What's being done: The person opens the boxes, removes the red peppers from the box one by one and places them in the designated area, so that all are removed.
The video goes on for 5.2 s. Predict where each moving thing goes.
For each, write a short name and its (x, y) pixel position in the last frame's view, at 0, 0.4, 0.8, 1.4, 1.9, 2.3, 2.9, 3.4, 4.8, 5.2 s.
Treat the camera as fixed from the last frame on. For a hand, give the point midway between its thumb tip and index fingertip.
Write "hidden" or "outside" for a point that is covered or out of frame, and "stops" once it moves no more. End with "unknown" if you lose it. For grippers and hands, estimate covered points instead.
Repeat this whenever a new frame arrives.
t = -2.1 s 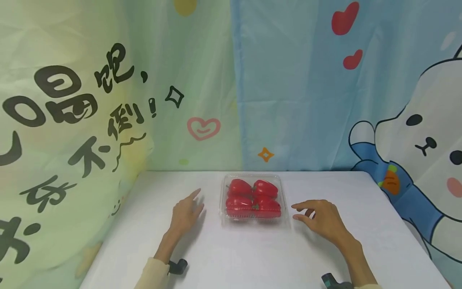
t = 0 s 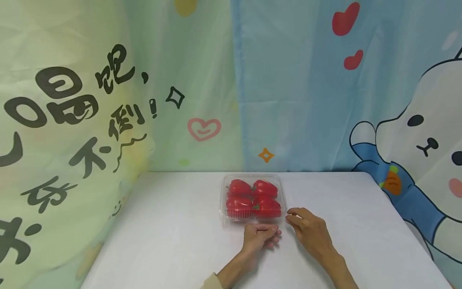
left hand: (282, 225) (285, 220) stops
right hand: (292, 218) (292, 218) (292, 218) (292, 216) (292, 215) (293, 215) (293, 213) (293, 212) (293, 197) (288, 173)

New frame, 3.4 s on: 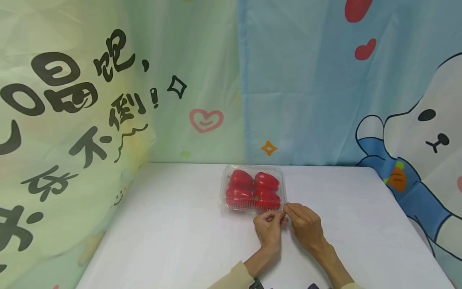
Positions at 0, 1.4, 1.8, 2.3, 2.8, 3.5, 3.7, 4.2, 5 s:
left hand: (288, 210) (289, 213) (288, 213) (288, 213) (287, 214) (291, 229) (292, 242) (246, 205) (221, 191)
right hand: (294, 207) (296, 192) (292, 168) (293, 149) (290, 141) (287, 155) stops

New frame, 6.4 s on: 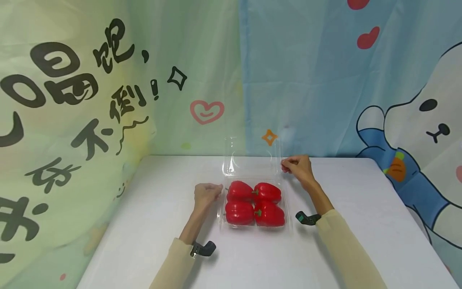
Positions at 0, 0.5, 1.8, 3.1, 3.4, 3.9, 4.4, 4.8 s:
right hand: (286, 162) (286, 168) (289, 169) (287, 179) (283, 187) (278, 202) (276, 211) (275, 214)

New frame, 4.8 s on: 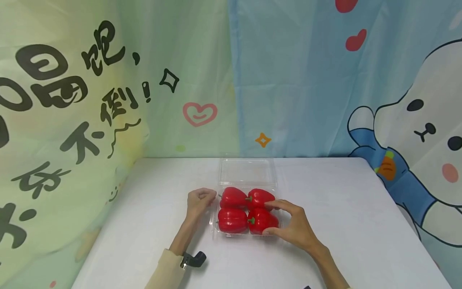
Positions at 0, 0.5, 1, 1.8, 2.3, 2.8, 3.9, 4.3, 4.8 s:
red bell pepper: (263, 222) (263, 221) (263, 221) (264, 221) (264, 221) (264, 220) (264, 215) (266, 215) (270, 213)

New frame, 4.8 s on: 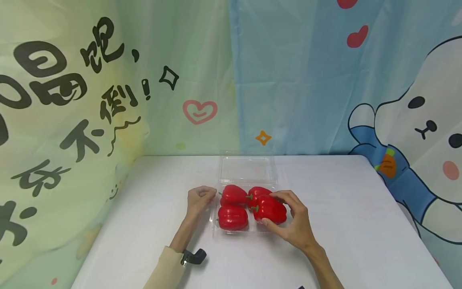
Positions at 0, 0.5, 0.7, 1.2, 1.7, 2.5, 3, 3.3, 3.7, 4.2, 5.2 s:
red bell pepper: (270, 210) (271, 210) (272, 210) (272, 209) (274, 208) (275, 206) (278, 204) (281, 202) (282, 202) (284, 202) (285, 199)
right hand: (271, 205) (272, 205) (272, 204) (273, 203) (275, 202) (277, 200) (280, 198) (283, 197) (284, 196) (286, 196) (287, 193)

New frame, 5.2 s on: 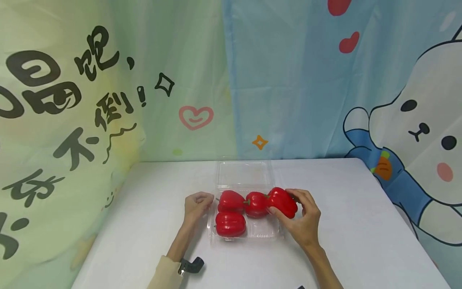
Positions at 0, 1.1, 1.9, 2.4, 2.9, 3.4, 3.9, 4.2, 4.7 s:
red bell pepper: (282, 203) (290, 199) (295, 197) (297, 196) (301, 195) (302, 190) (299, 184) (299, 181) (297, 177)
right hand: (284, 197) (293, 193) (301, 189) (303, 189) (307, 186) (308, 183) (305, 177) (305, 174) (304, 170)

